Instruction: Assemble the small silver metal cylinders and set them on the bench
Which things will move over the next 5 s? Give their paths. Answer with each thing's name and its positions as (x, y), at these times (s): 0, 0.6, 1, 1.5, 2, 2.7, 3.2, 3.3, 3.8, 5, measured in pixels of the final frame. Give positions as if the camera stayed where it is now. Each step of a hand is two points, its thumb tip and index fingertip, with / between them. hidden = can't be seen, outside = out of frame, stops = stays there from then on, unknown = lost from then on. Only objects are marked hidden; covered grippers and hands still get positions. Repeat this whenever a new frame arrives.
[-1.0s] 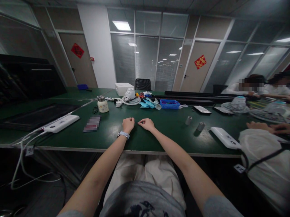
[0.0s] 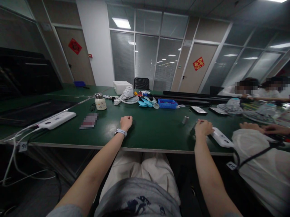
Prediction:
small silver metal cylinder: (185, 120) (180, 119) (177, 118) (144, 118) (144, 118) (150, 116) (154, 119) (154, 118) (155, 118) (180, 114)
left hand: (131, 117)/(132, 121) (131, 117)/(132, 121) (134, 115)/(134, 119) (141, 116)/(141, 114) (140, 114)/(139, 114) (130, 114)/(131, 118) (130, 116)/(131, 120) stops
right hand: (200, 121)/(200, 122) (181, 118)/(186, 111) (173, 117)/(175, 114) (140, 121)/(143, 116) (140, 121)/(144, 117) (150, 115)/(150, 114) (153, 114)/(152, 114) (154, 113)/(151, 113) (156, 113)/(152, 114) (177, 115)/(181, 112)

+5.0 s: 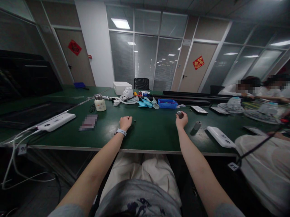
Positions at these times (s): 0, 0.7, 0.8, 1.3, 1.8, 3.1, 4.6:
small silver metal cylinder: (180, 115) (187, 120) stops
small silver metal cylinder: (197, 126) (197, 126) (197, 126) (197, 126) hidden (143, 117) (153, 119)
tiny dark cap: (135, 121) (135, 121) (135, 121) (146, 115) (188, 115) hidden hidden
left hand: (131, 117)/(132, 121) (131, 117)/(132, 121) (131, 117)/(132, 121) (129, 116)/(132, 119) (129, 117)/(131, 118) (141, 117)/(141, 115) (135, 115)/(135, 119)
right hand: (177, 115)/(181, 112) (156, 115)/(156, 112) (143, 119)/(144, 118) (148, 115)/(148, 115) (190, 115)/(192, 117) (141, 119)/(143, 115) (153, 114)/(152, 114)

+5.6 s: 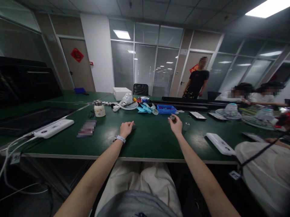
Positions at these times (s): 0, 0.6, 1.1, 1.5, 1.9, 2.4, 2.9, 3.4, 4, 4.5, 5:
small silver metal cylinder: (186, 127) (186, 127) (186, 127) (186, 127) (186, 127) (186, 127) (168, 124) (150, 121) (143, 124) (142, 124) (181, 118)
small silver metal cylinder: (174, 119) (196, 130) stops
tiny dark cap: (134, 128) (134, 128) (134, 128) (171, 116) (196, 125) (195, 125) hidden hidden hidden hidden hidden
left hand: (134, 121)/(134, 125) (127, 119)/(128, 122) (124, 118)/(126, 121) (124, 118)/(125, 121) (124, 118)/(126, 121) (125, 118)/(126, 122) (126, 119)/(126, 122) (132, 119)/(131, 120) (141, 118)/(141, 116) (136, 126)/(134, 119) (127, 118)/(126, 119)
right hand: (169, 119)/(172, 115) (193, 128)/(199, 126) (134, 129)/(136, 127) (172, 117)/(170, 116) (197, 126)/(195, 126) (196, 126)/(196, 126) (183, 125)/(186, 119) (147, 124)/(150, 116) (140, 127)/(142, 121) (138, 128)/(141, 123) (177, 118)/(180, 116)

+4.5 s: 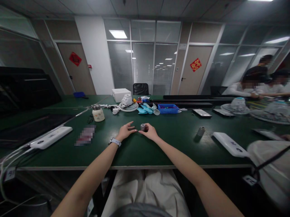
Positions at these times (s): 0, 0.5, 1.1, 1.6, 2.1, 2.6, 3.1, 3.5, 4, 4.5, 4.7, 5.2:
small silver metal cylinder: (143, 127) (184, 118) (189, 122) (194, 125) stops
small silver metal cylinder: (201, 131) (201, 131) (201, 131) (201, 131) hidden hidden hidden hidden (196, 126) (142, 128) (143, 128) (150, 127)
tiny dark cap: hidden (135, 130) (135, 130) (133, 130) (181, 112) (195, 120) (194, 120) hidden hidden hidden hidden hidden
left hand: (136, 129)/(134, 122) (127, 122)/(126, 123) (126, 122)/(126, 123) (125, 121)/(125, 123) (126, 122)/(125, 123) (126, 122)/(125, 123) (126, 122)/(125, 123) (126, 123)/(125, 123) (130, 123)/(128, 124) (142, 125)/(142, 123) (142, 124)/(141, 121) (136, 131)/(134, 126)
right hand: (139, 132)/(142, 126) (180, 119)/(183, 116) (182, 118)/(191, 114) (133, 131)/(134, 130) (180, 114)/(181, 114) (195, 120)/(196, 121) (196, 119)/(196, 120) (196, 121)/(198, 120) (189, 126)/(192, 125) (139, 130)/(139, 127) (138, 130)/(139, 128) (145, 130)/(149, 126)

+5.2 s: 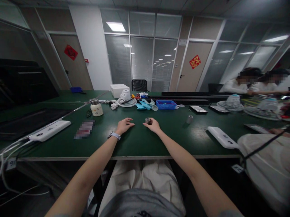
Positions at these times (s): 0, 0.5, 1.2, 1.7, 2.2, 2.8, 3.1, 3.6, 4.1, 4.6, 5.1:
small silver metal cylinder: (189, 120) (189, 120) (189, 120) (189, 120) (189, 120) (189, 120) (189, 120) (189, 120) (189, 120) (189, 119) (160, 116)
small silver metal cylinder: (148, 121) (150, 119) (154, 119) (162, 117) (194, 122) (193, 124) stops
tiny dark cap: hidden hidden hidden hidden hidden (134, 126) (136, 124) (193, 119) (194, 119) hidden hidden
left hand: (134, 125)/(132, 120) (132, 119)/(131, 118) (132, 120)/(131, 119) (132, 120)/(132, 120) (132, 121)/(132, 120) (126, 119)/(126, 119) (127, 119)/(127, 119) (127, 120)/(127, 119) (127, 120)/(127, 120) (127, 121)/(127, 120) (136, 119)/(135, 118)
right hand: (143, 124)/(147, 120) (152, 117)/(150, 116) (157, 115)/(152, 115) (163, 113)/(162, 113) (191, 121)/(196, 119) (133, 126)/(136, 123) (138, 122)/(138, 123) (196, 118)/(197, 119) (195, 118)/(195, 119) (187, 117)/(191, 115) (158, 116)/(160, 110)

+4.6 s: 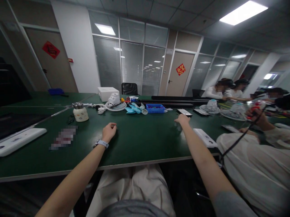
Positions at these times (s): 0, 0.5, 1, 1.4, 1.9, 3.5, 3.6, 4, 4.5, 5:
small silver metal cylinder: (176, 123) (149, 121) (134, 125) (132, 129) (135, 127) hidden (173, 121) (174, 122) stops
tiny dark cap: hidden hidden hidden hidden (122, 130) (122, 130) (122, 130) (122, 130) (122, 131) (149, 114)
left hand: (115, 127)/(116, 125) (125, 124)/(124, 123) (133, 126)/(133, 123) (125, 129)/(123, 125) (117, 123)/(118, 123) (119, 124)/(119, 125) (119, 124)/(119, 125) (118, 124)/(119, 124) (115, 124)/(116, 124) (115, 125)/(116, 124)
right hand: (175, 120)/(178, 119) (148, 120)/(149, 114) (130, 131)/(131, 120) (129, 135)/(132, 125) (133, 127)/(133, 126) unknown

